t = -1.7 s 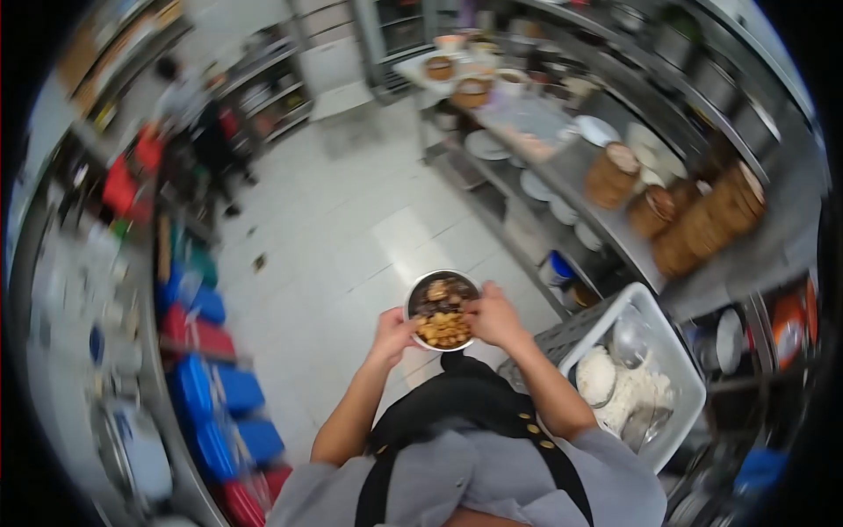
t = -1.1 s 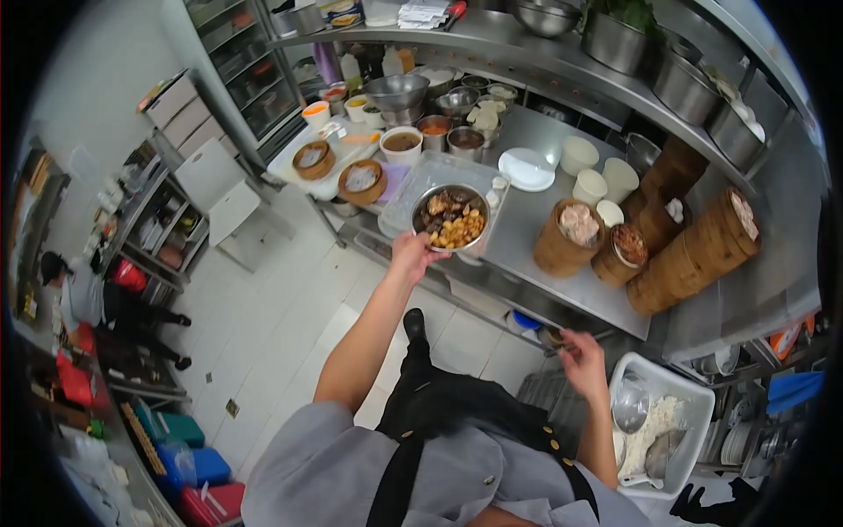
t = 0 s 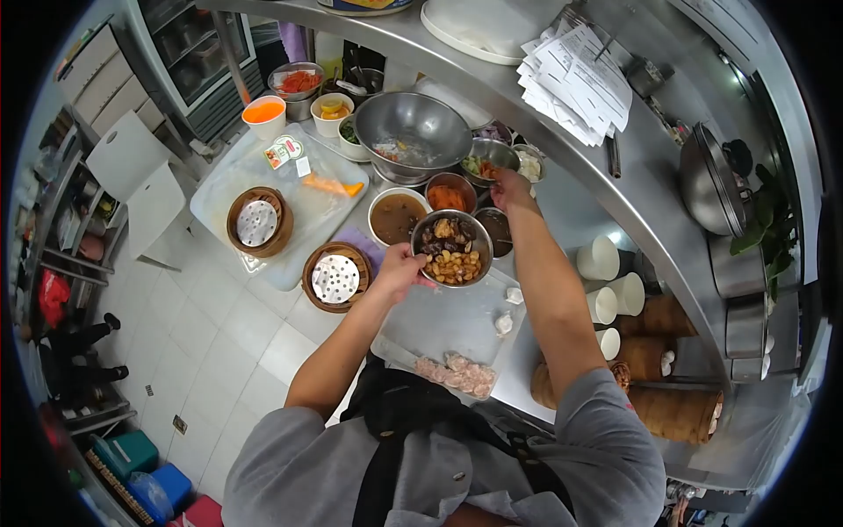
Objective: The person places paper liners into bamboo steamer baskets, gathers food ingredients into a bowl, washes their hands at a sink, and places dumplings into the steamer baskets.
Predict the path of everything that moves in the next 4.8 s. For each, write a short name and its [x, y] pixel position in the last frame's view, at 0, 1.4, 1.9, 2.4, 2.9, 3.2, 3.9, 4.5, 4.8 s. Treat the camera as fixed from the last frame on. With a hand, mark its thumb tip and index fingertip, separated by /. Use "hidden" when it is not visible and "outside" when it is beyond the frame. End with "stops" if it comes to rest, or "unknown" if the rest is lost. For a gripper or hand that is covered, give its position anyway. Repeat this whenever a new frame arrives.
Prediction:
left hand: [426, 252]/[428, 252] [370, 372]/[369, 371] [276, 401]/[271, 401] [173, 351]/[179, 352] [164, 209]/[161, 202] [150, 243]/[153, 247] [232, 52]/[233, 56] [272, 16]/[273, 17] [281, 11]/[280, 13]
right hand: [494, 164]/[497, 166] [516, 254]/[506, 245] [376, 306]/[366, 299] [152, 237]/[156, 228] [156, 138]/[159, 135] [189, 60]/[197, 55] [282, 118]/[285, 122] [346, 23]/[352, 24] outside

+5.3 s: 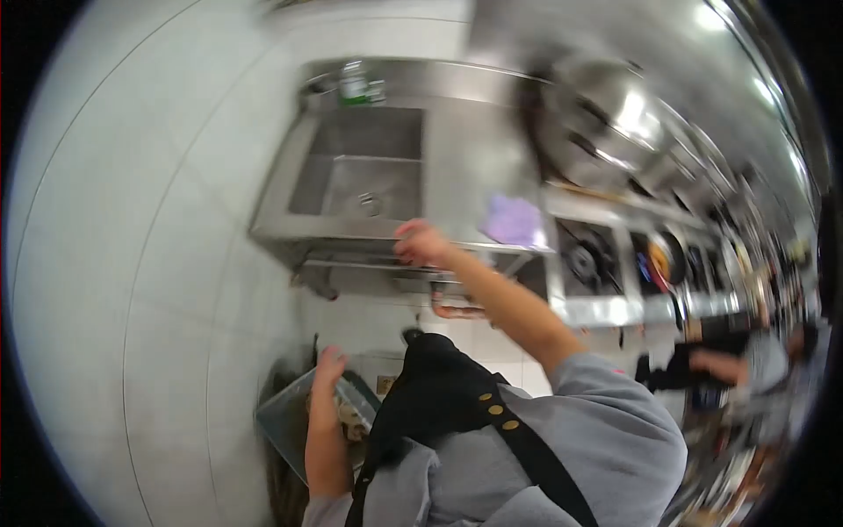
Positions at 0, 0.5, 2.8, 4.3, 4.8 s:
left hand: [342, 352]/[336, 345] [332, 430]/[329, 427] unknown
right hand: [397, 245]/[398, 230] [360, 89]/[371, 81] unknown

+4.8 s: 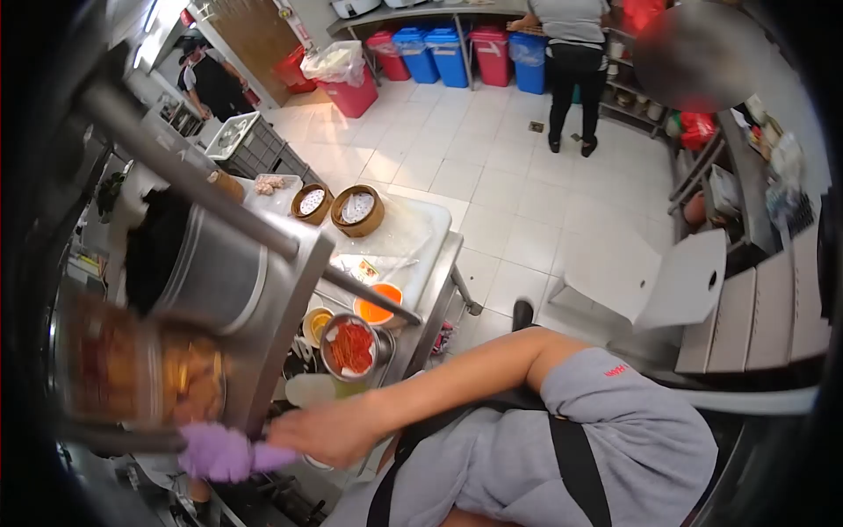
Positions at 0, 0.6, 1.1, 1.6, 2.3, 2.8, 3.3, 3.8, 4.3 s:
long knotted purple towel: [244, 456] [368, 424] stops
left hand: [467, 371]/[463, 360] [465, 105]/[462, 93] outside [296, 23]/[302, 7] [359, 200]/[352, 206] [371, 206]/[364, 220] [276, 167]/[269, 176] [268, 176]/[260, 191] [265, 184]/[268, 195]
right hand: [315, 449]/[284, 431] [471, 143]/[462, 150] [418, 138]/[412, 143] [367, 126]/[362, 131] [326, 180]/[327, 183] [338, 192]/[337, 200] [251, 186]/[250, 193] [266, 183]/[266, 188] [262, 183]/[263, 190]

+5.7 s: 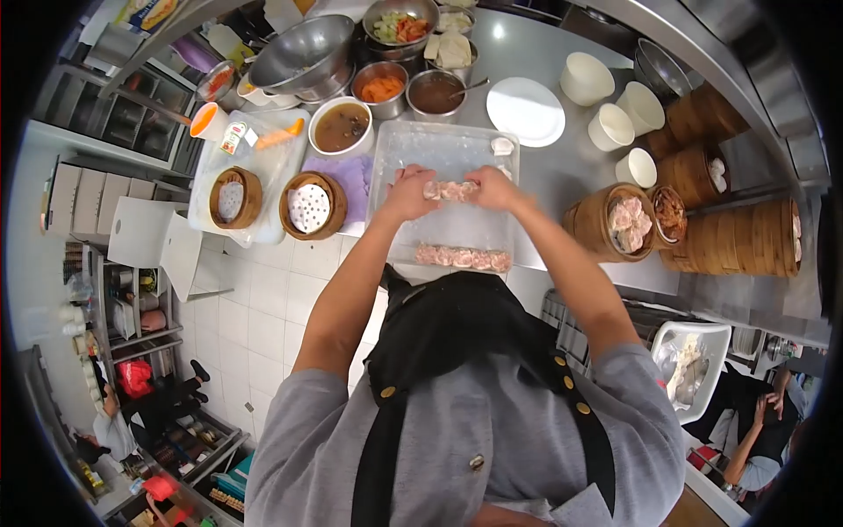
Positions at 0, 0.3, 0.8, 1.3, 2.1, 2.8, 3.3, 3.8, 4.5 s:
pink pork dumpling: [433, 191] [424, 191] [408, 190] [408, 190] [408, 190] [408, 190] [408, 190] [399, 189] [385, 188]
pink pork dumpling: [450, 191] [448, 189] hidden hidden hidden [275, 215] [288, 197] [296, 196] [296, 196]
pink pork dumpling: [468, 191] [470, 195] [474, 202] [478, 202] [474, 208] [305, 200] [312, 198] stops
left hand: [441, 205]/[439, 176] [437, 199]/[440, 177] [456, 210]/[467, 191] [447, 211]/[451, 187] [454, 214]/[456, 190] [277, 221]/[266, 205] [281, 203]/[281, 183] [280, 208]/[279, 194] [292, 221]/[285, 207]
right hand: [470, 201]/[466, 178] [460, 199]/[459, 179] [478, 207]/[472, 190] [478, 212]/[477, 190] [471, 215]/[475, 185] [306, 202]/[298, 183] [318, 202]/[305, 190] [376, 195]/[367, 170] [384, 196]/[374, 180]

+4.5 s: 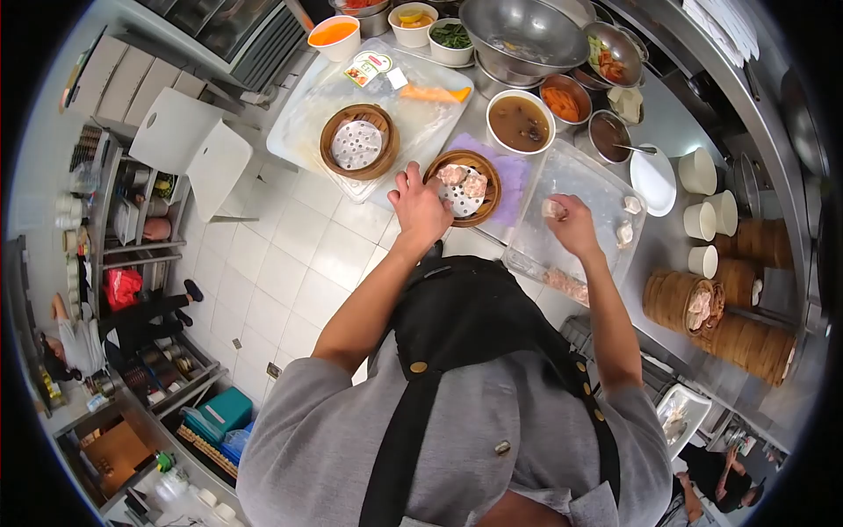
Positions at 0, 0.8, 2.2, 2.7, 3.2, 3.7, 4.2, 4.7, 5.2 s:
pink pork dumpling: [552, 208] hidden [467, 202] stops
pink pork dumpling: hidden hidden hidden hidden hidden hidden hidden [563, 291] [579, 264]
left hand: [444, 201]/[440, 181] [462, 211]/[463, 189] [466, 207]/[459, 185] [517, 245]/[505, 230] [523, 247]/[515, 246] stops
right hand: [550, 216]/[546, 197] [581, 211]/[574, 188] [572, 295]/[553, 288] [570, 294]/[552, 289] [571, 296]/[557, 289] [573, 302]/[560, 293] [574, 300]/[557, 292] [577, 293]/[560, 286] [574, 265]/[579, 249]

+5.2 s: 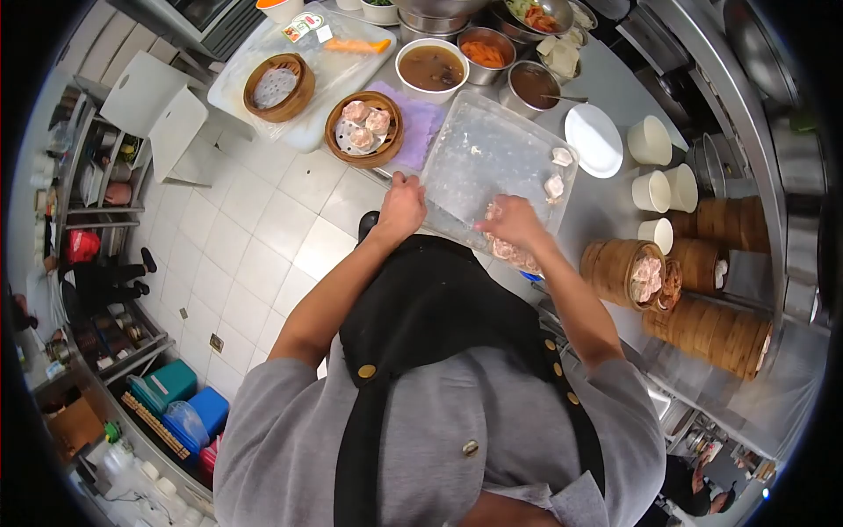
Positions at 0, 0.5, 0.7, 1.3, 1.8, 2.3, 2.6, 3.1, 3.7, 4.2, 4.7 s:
pink pork dumpling: [493, 212] [490, 218] [481, 216] [469, 155] [457, 165] [315, 125] [333, 123] [344, 127] stops
pink pork dumpling: hidden hidden hidden [503, 201] [495, 197] [492, 194] [492, 194] [492, 194] [492, 195] [305, 75] [256, 68]
left hand: [422, 185]/[416, 183] [481, 206]/[497, 190] [473, 209]/[487, 203] [471, 182]/[488, 178] [444, 170]/[456, 155] [312, 125]/[303, 107] [324, 124]/[317, 107] [333, 127]/[331, 109] [335, 140]/[347, 124] [306, 144]/[295, 124] [280, 163]/[273, 147]
right hand: [486, 212]/[494, 196] [482, 222]/[493, 216] [486, 218]/[488, 205] [506, 208]/[502, 187] [485, 203]/[492, 173] [351, 136]/[350, 117] [355, 143]/[349, 131] [375, 130]/[369, 114] [487, 196]/[492, 173] [314, 84]/[311, 60] [317, 58]/[307, 43]

